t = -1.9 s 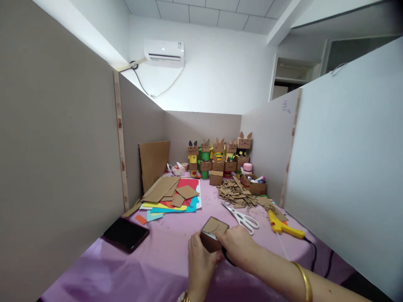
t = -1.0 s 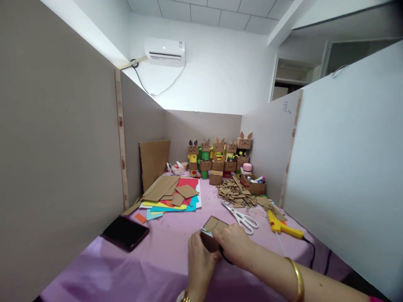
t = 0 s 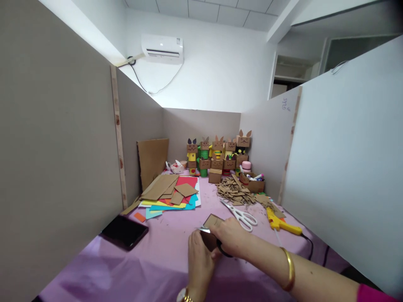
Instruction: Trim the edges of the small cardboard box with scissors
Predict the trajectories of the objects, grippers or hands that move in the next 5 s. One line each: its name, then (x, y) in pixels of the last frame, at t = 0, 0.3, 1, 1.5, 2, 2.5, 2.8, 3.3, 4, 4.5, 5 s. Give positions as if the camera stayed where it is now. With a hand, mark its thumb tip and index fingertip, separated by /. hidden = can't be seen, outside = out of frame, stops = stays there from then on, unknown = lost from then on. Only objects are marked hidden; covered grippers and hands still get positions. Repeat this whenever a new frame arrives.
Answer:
small cardboard box: (211, 231) (211, 230) (210, 229) (211, 229) (214, 230) (220, 230) (221, 231) (220, 229) (217, 236) (213, 240) (214, 242)
black-handled scissors: (215, 237) (213, 235) (213, 234) (214, 232) (238, 225) (244, 233) (244, 237) (246, 232) (240, 237) (234, 252) (232, 253)
left hand: (217, 245)/(209, 236) (215, 244)/(208, 236) (213, 247)/(209, 236) (217, 244)/(209, 234) (217, 245)/(196, 226) (223, 253)/(204, 222) (206, 234)/(207, 225) (218, 243)/(206, 221) (220, 251)/(203, 225) (214, 249)/(195, 220) (199, 232)/(201, 221)
right hand: (213, 260)/(216, 236) (211, 254)/(216, 237) (210, 252)/(216, 236) (211, 247)/(215, 230) (231, 216)/(231, 219) (228, 232)/(233, 216) (225, 238)/(233, 219) (231, 230)/(236, 219) (236, 237)/(230, 224) (220, 266)/(223, 224) unknown

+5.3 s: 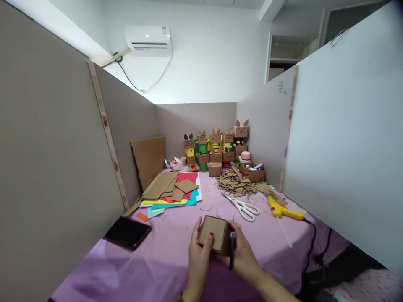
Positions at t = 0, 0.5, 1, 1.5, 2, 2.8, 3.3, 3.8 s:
small cardboard box: (215, 235) (214, 232) (220, 245) (196, 223) (203, 235) hidden hidden (243, 299)
black-handled scissors: (232, 245) (229, 244) (248, 244) (237, 232) (253, 217) (269, 282) (284, 300) outside
left hand: (208, 230)/(203, 218) (221, 244)/(202, 222) (214, 249)/(207, 223) (186, 221)/(181, 208) (194, 230)/(191, 214) unknown
right hand: (221, 253)/(226, 223) (220, 251)/(225, 222) (240, 246)/(237, 235) (236, 229)/(231, 226) (245, 218)/(241, 214) outside/(264, 286) outside outside

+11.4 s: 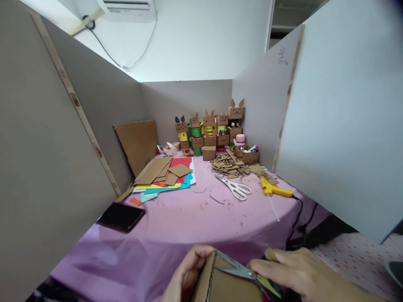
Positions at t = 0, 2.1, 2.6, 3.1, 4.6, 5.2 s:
small cardboard box: (227, 282) hidden hidden (228, 279) (189, 204) (188, 207)
black-handled scissors: (253, 276) (261, 279) (262, 279) (264, 272) (218, 201) (220, 200)
right hand: outside/(252, 275) outside/(256, 285) outside/(259, 283) (278, 300)/(261, 278) (219, 208)/(216, 194) (224, 205)/(225, 190)

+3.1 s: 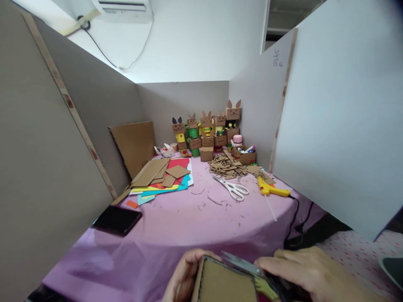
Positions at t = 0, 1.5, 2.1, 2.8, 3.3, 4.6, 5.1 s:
small cardboard box: (225, 282) (187, 206) (186, 209) (175, 205) (181, 207) (196, 212) (188, 211)
black-handled scissors: (262, 273) (213, 202) (215, 201) (212, 204) (212, 206) (217, 202) (217, 202)
left hand: (200, 267)/(210, 264) (190, 217)/(177, 199) (178, 210)/(179, 199) (169, 207)/(180, 202) (168, 207)/(179, 203) (191, 225)/(184, 198) (194, 220)/(174, 200)
right hand: (275, 301)/(259, 279) (217, 209)/(214, 195) (222, 207)/(223, 191) (220, 209)/(217, 199) (221, 209)/(216, 200) (201, 224)/(204, 198) (209, 223)/(204, 197)

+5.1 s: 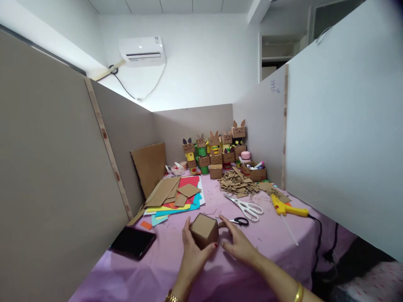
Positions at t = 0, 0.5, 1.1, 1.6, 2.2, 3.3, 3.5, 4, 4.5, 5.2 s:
small cardboard box: (204, 231) (207, 240) (212, 229) (210, 234) (214, 231) (206, 233) (212, 239) (213, 236) (211, 236) (202, 207)
left hand: (210, 241)/(190, 219) (201, 255)/(194, 215) (205, 248)/(204, 222) (196, 233)/(197, 224) (205, 237)/(206, 226) unknown
right hand: (226, 245)/(218, 216) (217, 257)/(217, 216) (218, 248)/(221, 212) (222, 245)/(217, 224) (220, 239)/(221, 214) (223, 239)/(218, 226) (221, 246)/(218, 219) (218, 256)/(220, 215) (221, 241)/(223, 214) (231, 207)/(229, 205)

